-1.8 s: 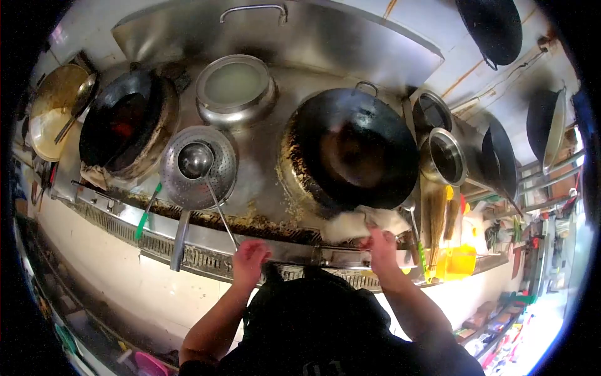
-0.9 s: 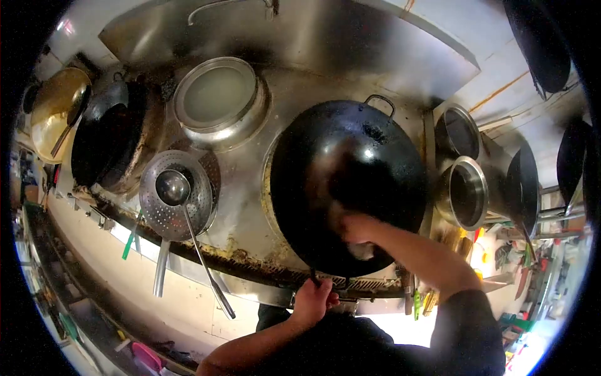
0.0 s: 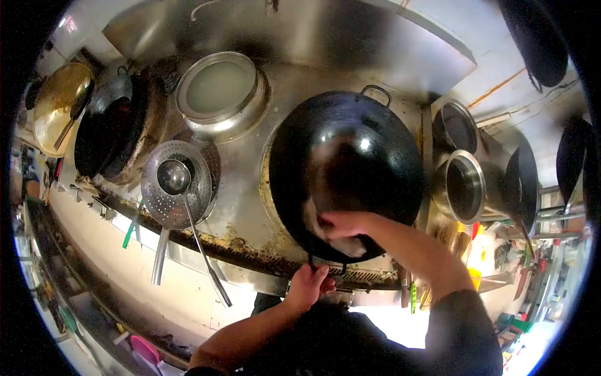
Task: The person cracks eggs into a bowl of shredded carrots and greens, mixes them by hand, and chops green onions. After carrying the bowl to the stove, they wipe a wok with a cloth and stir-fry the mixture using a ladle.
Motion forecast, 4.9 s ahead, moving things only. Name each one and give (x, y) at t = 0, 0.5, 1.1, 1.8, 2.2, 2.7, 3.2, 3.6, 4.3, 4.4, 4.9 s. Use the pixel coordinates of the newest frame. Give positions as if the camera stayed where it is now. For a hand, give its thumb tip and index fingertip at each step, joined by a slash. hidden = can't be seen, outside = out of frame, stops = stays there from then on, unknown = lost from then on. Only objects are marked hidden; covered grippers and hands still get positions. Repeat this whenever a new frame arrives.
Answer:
beige wiping cloth: (331, 237) (363, 286) (382, 165) (377, 314) (353, 310) (304, 307) (317, 260) (311, 260) (319, 264) (320, 266) (334, 274)
long-handled steel ladle: (189, 211) (189, 211) (189, 211) (189, 211) (189, 211) (189, 211) (189, 211) (189, 211) (192, 215) (196, 211) (196, 230)
left hand: (326, 267)/(325, 273) (314, 305)/(309, 304) (222, 311)/(223, 311) (252, 302)/(251, 299) (261, 322)/(259, 313) (303, 326)/(303, 320) (304, 304)/(308, 290) (237, 303)/(231, 291) (223, 291)/(212, 283) (230, 287)/(222, 281) (207, 314)/(207, 312)
right hand: (336, 233)/(324, 214) (397, 289)/(366, 267) (360, 178)/(366, 168) (387, 323)/(384, 313) (388, 324)/(372, 301) (316, 340)/(325, 314) (325, 293)/(338, 269) (321, 283)/(328, 272) (318, 279)/(334, 264) (320, 280)/(336, 264) (223, 288)/(218, 288)

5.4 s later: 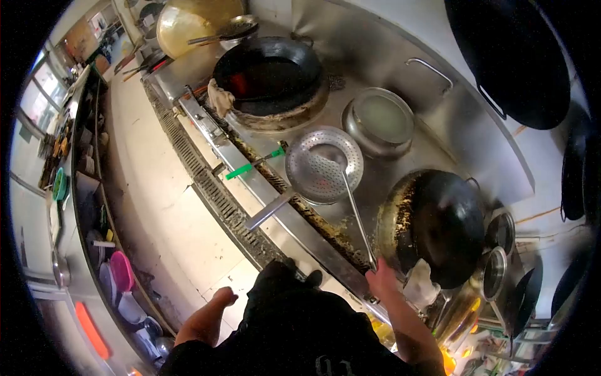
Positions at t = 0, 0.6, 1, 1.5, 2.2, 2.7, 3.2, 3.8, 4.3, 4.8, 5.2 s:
long-handled steel ladle: (349, 196) (300, 83) (282, 89) (276, 82) (408, 136) (461, 275) (474, 268) (474, 267) (465, 268) (357, 126) (290, 90)
left hand: (238, 296)/(230, 294) (208, 229)/(205, 231) (190, 248)/(187, 250) (200, 229)/(197, 230) (208, 237)/(209, 236) (239, 256)/(240, 257) (234, 263)/(233, 262) (229, 234)/(228, 235) (208, 237)/(208, 237) (211, 240)/(210, 239) (189, 255)/(189, 255)
right hand: (368, 274)/(377, 263) (296, 131)/(300, 120) (272, 116)/(275, 114) (268, 91)/(268, 92) (428, 206)/(409, 183) (444, 315)/(444, 309) (446, 304)/(449, 297) (422, 329)/(444, 317) (429, 315)/(439, 302) (346, 187)/(352, 169) (274, 123)/(279, 111)

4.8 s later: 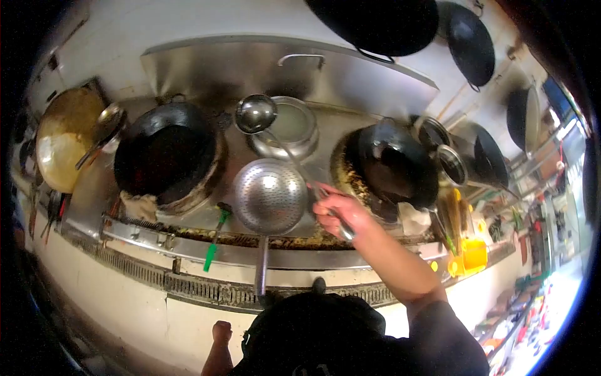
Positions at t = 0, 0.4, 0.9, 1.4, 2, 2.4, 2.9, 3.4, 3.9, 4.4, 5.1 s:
long-handled steel ladle: (285, 149) (193, 158) (183, 168) (215, 150) (431, 188) (442, 188) (459, 183) (455, 172) (435, 195) (419, 191) (426, 200)
left hand: (232, 327)/(230, 327) (229, 354)/(229, 353) (230, 353)/(229, 353) (222, 348)/(219, 347) (234, 329)/(231, 328) (285, 327)/(286, 326) (306, 345)/(304, 345) (304, 365)/(303, 365) outside (338, 363)/(337, 364) (335, 371)/(332, 370)
right hand: (325, 205)/(312, 187) (215, 197)/(210, 182) (200, 197)/(203, 181) (248, 182)/(242, 172) (438, 242)/(434, 224) (455, 230)/(448, 215) (464, 237)/(464, 218) (454, 228)/(456, 208) (453, 241)/(454, 222) (445, 220)/(439, 207) (379, 311)/(368, 304)

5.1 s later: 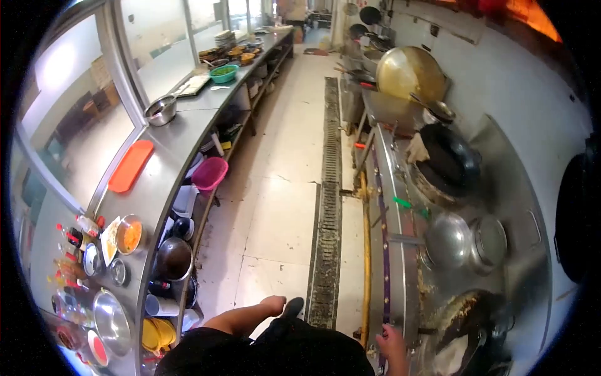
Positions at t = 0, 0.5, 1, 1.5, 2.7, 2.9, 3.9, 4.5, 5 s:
black two-handled wok: (474, 338) (474, 338) (474, 338) (474, 338) (485, 338) (484, 336) (466, 328) stops
left hand: (282, 308)/(280, 307) (234, 290)/(234, 291) (272, 270)/(267, 272) (274, 268)/(274, 267) (284, 320)/(281, 317) (284, 314)/(283, 311) (259, 267)/(257, 267) (222, 296)/(222, 300) (137, 251)/(142, 254)
right hand: (377, 339)/(386, 327) (356, 309)/(362, 302) (369, 311)/(377, 307) (425, 355)/(436, 353) (457, 346)/(460, 351) (454, 350)/(460, 352) (368, 296)/(376, 288) (347, 247)/(350, 248) (290, 234)/(292, 236)

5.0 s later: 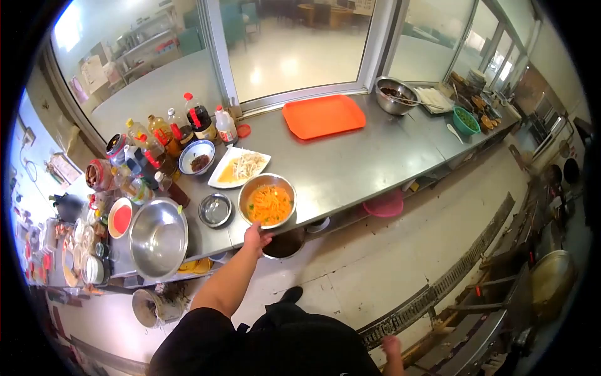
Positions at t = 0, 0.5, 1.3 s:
steel bowl of shredded carrots: (268, 201) (280, 200) (374, 373)
left hand: (260, 224)/(261, 227) (273, 223)/(276, 222) (350, 364)/(351, 361)
right hand: (385, 339)/(383, 340) (363, 349)/(363, 350) outside

